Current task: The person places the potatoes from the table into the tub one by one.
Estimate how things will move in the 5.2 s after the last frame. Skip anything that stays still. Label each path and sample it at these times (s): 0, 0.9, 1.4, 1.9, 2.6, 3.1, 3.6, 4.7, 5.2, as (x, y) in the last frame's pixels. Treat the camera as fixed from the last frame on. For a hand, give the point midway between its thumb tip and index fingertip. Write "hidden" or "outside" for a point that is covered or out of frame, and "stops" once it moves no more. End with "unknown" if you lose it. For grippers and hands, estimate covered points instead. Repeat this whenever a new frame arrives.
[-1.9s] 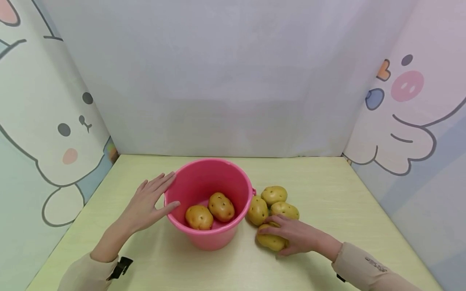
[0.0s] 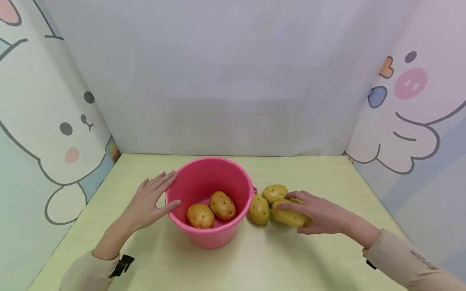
yellow potato: (291, 214) (301, 194) (303, 184) (302, 174) (295, 163) (288, 158) (281, 155) (257, 157) (243, 157)
right hand: (289, 223) (298, 204) (300, 193) (299, 182) (292, 172) (285, 166) (277, 163) (251, 161) (237, 162)

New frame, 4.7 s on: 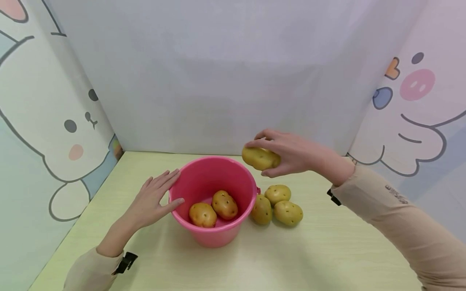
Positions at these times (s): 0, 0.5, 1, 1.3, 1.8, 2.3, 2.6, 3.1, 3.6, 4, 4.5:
yellow potato: (261, 157) (247, 157) (234, 155) (230, 155) (218, 155) (207, 160) (205, 162) (207, 170) (208, 174) (215, 197) (215, 197)
right hand: (255, 161) (241, 162) (228, 161) (223, 160) (211, 159) (199, 164) (196, 167) (195, 174) (197, 177) (198, 175) (203, 170)

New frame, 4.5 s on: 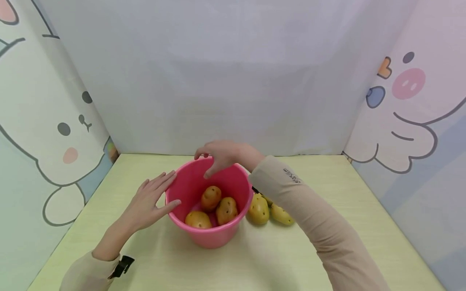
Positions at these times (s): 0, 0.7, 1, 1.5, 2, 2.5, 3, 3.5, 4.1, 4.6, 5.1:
right hand: (199, 171) (207, 164) (210, 161) (219, 156) (231, 156) (242, 160) (253, 168) (264, 175) (272, 187) (277, 198) (280, 207)

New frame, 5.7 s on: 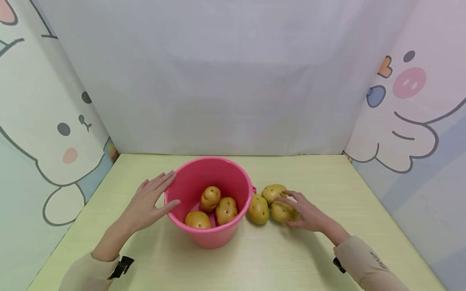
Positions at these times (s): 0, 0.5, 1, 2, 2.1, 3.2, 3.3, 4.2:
yellow potato: (284, 212) (284, 212) (284, 212) (286, 210) (287, 210) (297, 202) (298, 201) (303, 193)
right hand: (281, 215) (280, 218) (280, 218) (282, 217) (283, 216) (294, 207) (294, 206) (298, 198)

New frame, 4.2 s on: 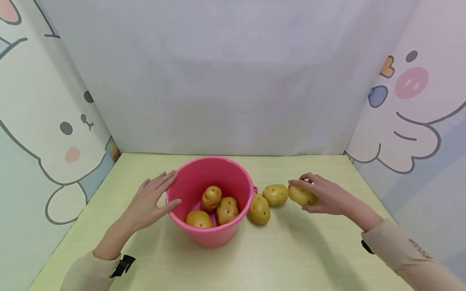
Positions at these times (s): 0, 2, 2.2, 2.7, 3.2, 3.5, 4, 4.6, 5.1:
yellow potato: (304, 193) (296, 161) (292, 158) (280, 155) (268, 158) (259, 161) (244, 163) (228, 162) (218, 161)
right hand: (299, 198) (292, 166) (287, 164) (274, 161) (262, 164) (253, 167) (237, 169) (220, 167) (209, 165)

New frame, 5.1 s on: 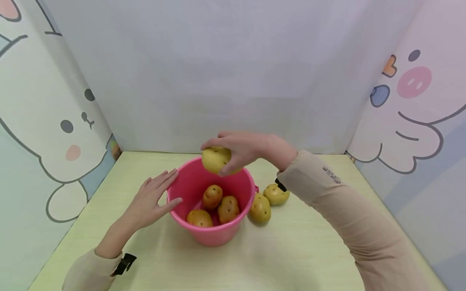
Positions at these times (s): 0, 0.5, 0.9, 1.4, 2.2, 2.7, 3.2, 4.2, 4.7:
yellow potato: (219, 160) (211, 161) (207, 164) (208, 168) (209, 193) (212, 213) stops
right hand: (210, 164) (199, 163) (194, 167) (194, 170) (197, 172) (199, 167) (205, 164) (218, 160) (229, 160)

